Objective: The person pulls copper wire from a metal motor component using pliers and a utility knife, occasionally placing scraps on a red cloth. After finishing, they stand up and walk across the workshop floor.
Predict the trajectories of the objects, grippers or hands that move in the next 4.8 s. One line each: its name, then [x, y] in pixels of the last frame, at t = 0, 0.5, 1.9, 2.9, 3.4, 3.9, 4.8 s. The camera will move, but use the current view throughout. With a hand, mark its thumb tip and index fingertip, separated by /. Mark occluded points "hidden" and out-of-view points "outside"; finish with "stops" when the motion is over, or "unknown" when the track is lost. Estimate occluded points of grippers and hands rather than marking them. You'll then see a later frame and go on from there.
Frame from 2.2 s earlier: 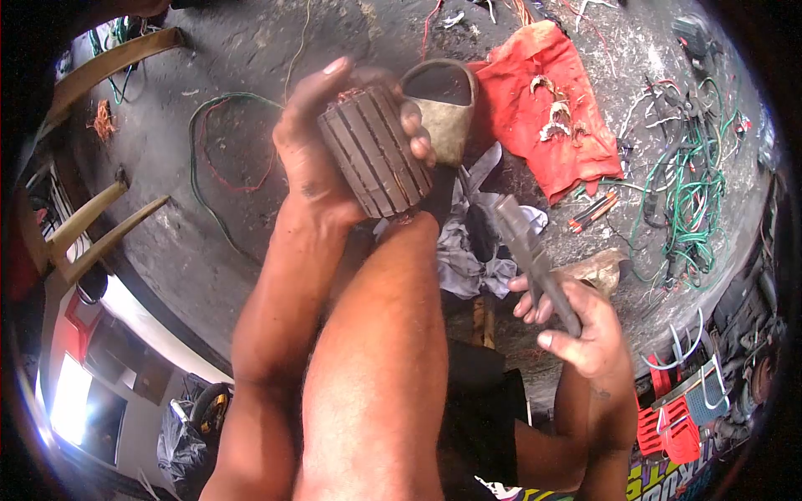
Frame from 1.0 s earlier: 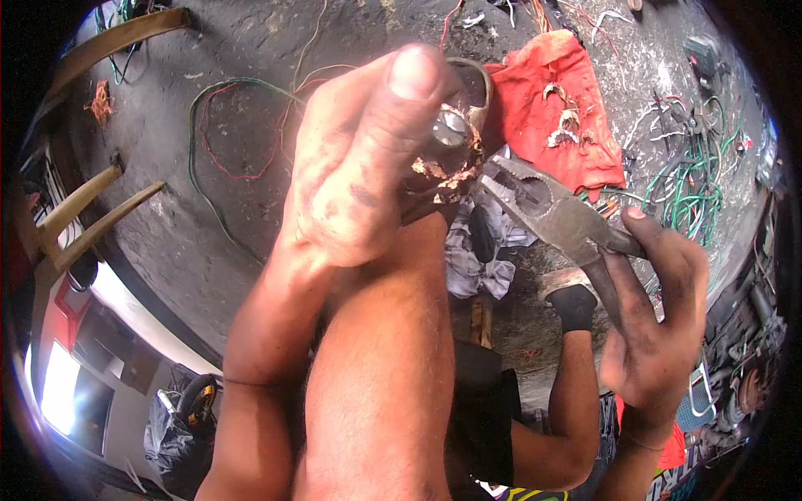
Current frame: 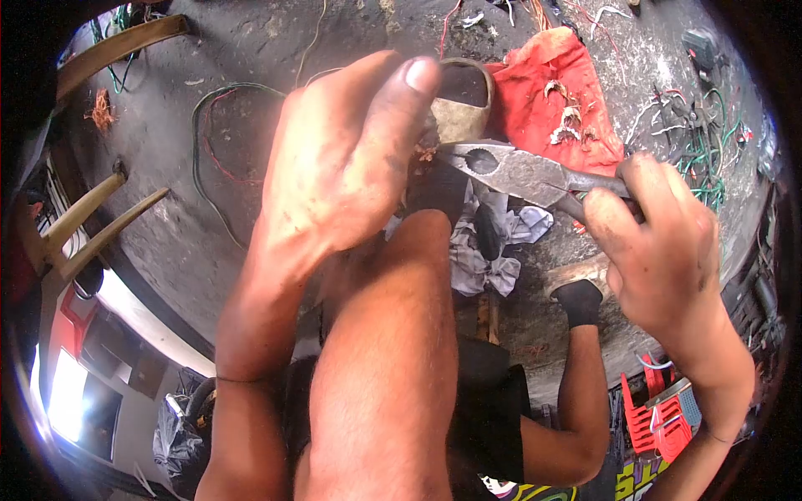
slotted metal motor rotor with copper windings: [421, 157] [446, 89] [428, 112] [360, 98] [277, 96] [441, 129] [505, 148]
steel pliers: [541, 180] [547, 148] [556, 202] [548, 295] [617, 222] [594, 224] [545, 240]
left hand: [434, 67]/[405, 108] [448, 62]/[413, 81] outside/[440, 44] outside/[394, 17] [232, 44]/[292, 42] [395, 52]/[470, 89] [482, 65]/[524, 106]
right hand: [615, 231]/[613, 210] [630, 201]/[624, 165] [611, 315]/[572, 294] [586, 360]/[586, 360] [610, 273]/[609, 264] [589, 269]/[577, 232] [562, 341]/[534, 300]

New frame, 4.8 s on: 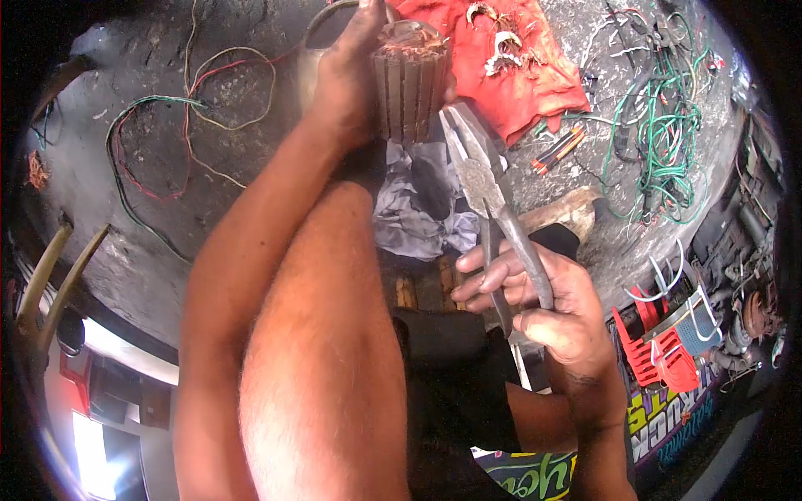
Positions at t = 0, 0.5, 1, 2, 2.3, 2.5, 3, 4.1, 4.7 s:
slotted metal motor rotor with copper windings: [410, 85] [415, 92] [439, 96] [396, 63] [389, 54] [392, 55] [402, 67] [419, 87] [443, 85]
steel pliers: [487, 194] [485, 188] [504, 199] [552, 246] [544, 111] [531, 108] [524, 168] [522, 128] [543, 101]
left hand: outside/[428, 28] [379, 0]/[413, 20] [429, 36]/[452, 77] outside/[426, 14] outside/[416, 9] outside/[419, 9] outside/[424, 23] outside/[442, 41] [460, 16]/[474, 40]
right hand: [529, 323]/[483, 278] [522, 319]/[478, 269] [566, 333]/[514, 286] [552, 319]/[552, 312] [548, 176]/[551, 160] [549, 164]/[549, 133] [528, 228]/[519, 189] [578, 224]/[554, 152] [648, 184]/[601, 117]

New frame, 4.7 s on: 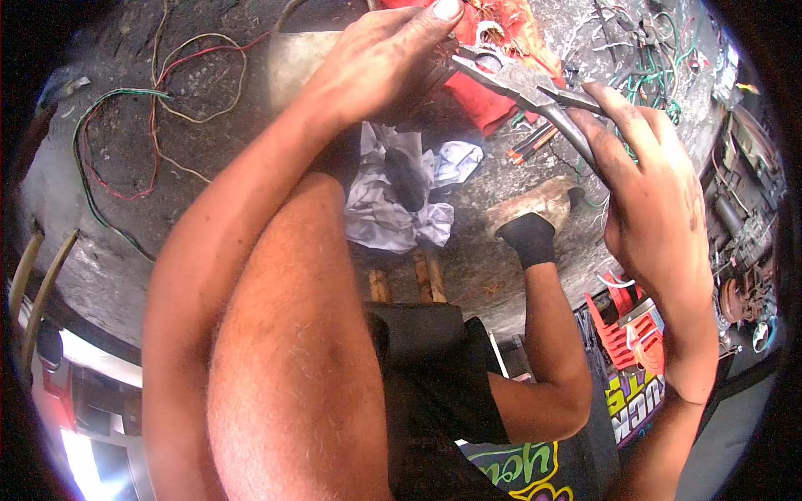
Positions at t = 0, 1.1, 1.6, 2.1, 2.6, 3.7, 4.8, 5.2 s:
slotted metal motor rotor with copper windings: [426, 73] [417, 70] [389, 55] [358, 71] [414, 129] [366, 43] [345, 31] [320, 61]
steel pliers: [531, 93] [556, 138] [566, 200] [425, 171] hidden hidden hidden hidden
orange and black utility knife: [533, 142] [533, 142] [533, 142] [533, 142] [537, 143] [592, 270] [604, 169] [635, 286]
left hand: [452, 2]/[460, 28] outside/[439, 39] outside/[425, 36] outside/[387, 19] [460, 276]/[481, 89] unknown
right hand: [634, 179]/[591, 111] [582, 227]/[565, 177] [558, 339]/[563, 290] [469, 229]/[465, 207] [525, 132]/[543, 136] [505, 331]/[554, 201] [531, 231]/[558, 164] [527, 322]/[582, 206]

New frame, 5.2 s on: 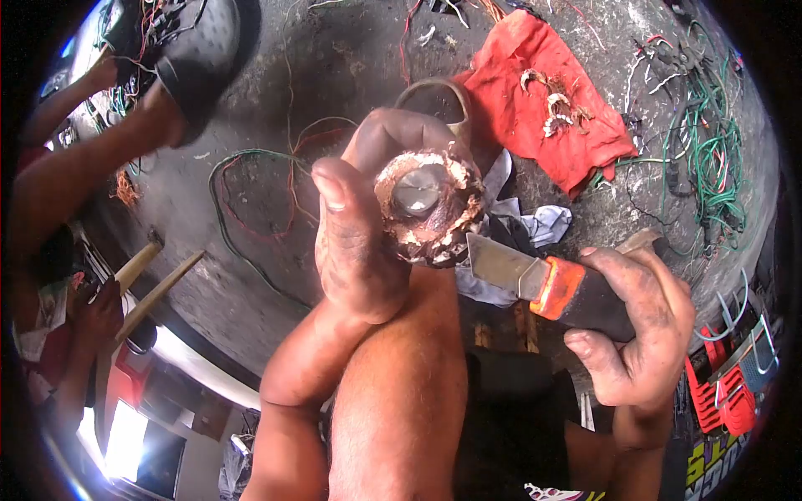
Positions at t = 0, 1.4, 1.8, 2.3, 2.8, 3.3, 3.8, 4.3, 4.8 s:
slotted metal motor rotor with copper windings: [429, 207] [462, 195] [537, 219] [543, 211] [502, 200] [499, 210] [461, 208] [418, 219] [419, 217]
orange and black utility knife: [564, 291] [574, 294] [629, 296] [642, 306] [659, 275] [648, 258] [660, 194] [645, 75] [679, 75]
left hand: [300, 174]/[450, 147] [327, 153]/[469, 125] [479, 202]/[512, 134] [511, 184]/[520, 137] [379, 77]/[523, 120] [401, 60]/[521, 120] [371, 90]/[463, 124] [331, 119]/[432, 144] [340, 114]/[426, 134]
right hand: [556, 337]/[592, 255] [555, 345]/[582, 253] [588, 329]/[621, 252] [572, 333]/[617, 260] [586, 315]/[604, 236] [647, 322]/[638, 226] [677, 215]/[638, 169] [644, 65]/[661, 75] [647, 52]/[662, 56]

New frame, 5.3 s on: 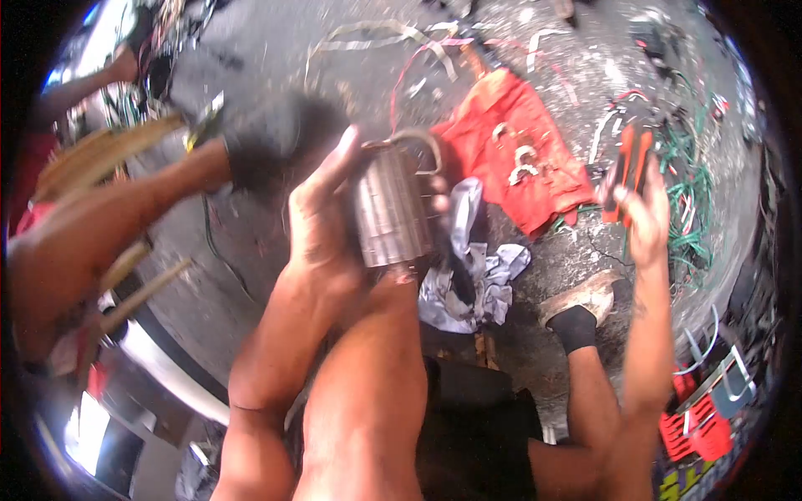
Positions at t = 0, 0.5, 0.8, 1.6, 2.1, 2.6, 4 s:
slotted metal motor rotor with copper windings: [392, 208] hidden hidden outside outside outside outside
orange and black utility knife: [629, 169] hidden outside outside hidden outside hidden

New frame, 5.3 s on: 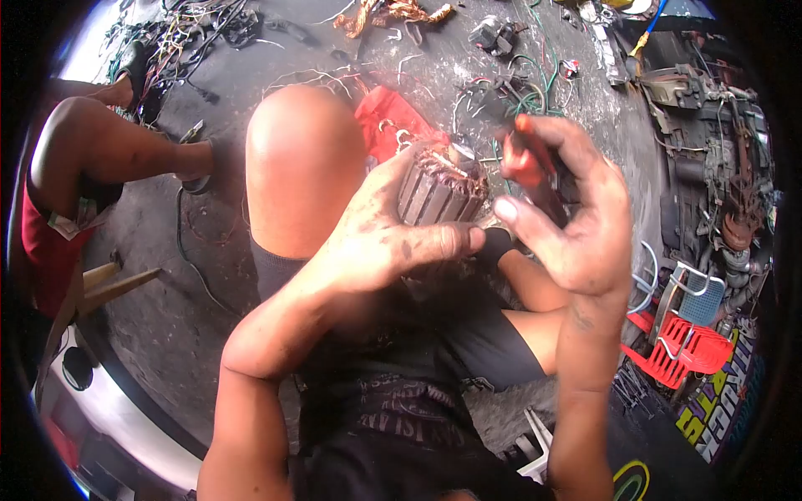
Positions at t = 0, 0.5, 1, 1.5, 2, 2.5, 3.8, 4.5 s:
slotted metal motor rotor with copper windings: [441, 200] [443, 220] [461, 269] [440, 230] [444, 226] [440, 211] [445, 228] [436, 220]
orange and black utility knife: [528, 163] [546, 211] [558, 268] [520, 326] [512, 317] [513, 313] [521, 317] [542, 294]
left hand: [478, 244]/[464, 163] [469, 280]/[469, 184] [458, 325]/[489, 224] [472, 271]/[461, 166] [473, 278]/[461, 154] [455, 251]/[449, 147] [445, 286]/[482, 189] [415, 281]/[492, 213]
right hand: [512, 190]/[521, 120] [531, 253]/[554, 169] [548, 311]/[565, 223] [497, 369]/[529, 310] [491, 351]/[520, 302] [548, 303]/[487, 296] [494, 340]/[530, 298] [519, 327]/[560, 266]

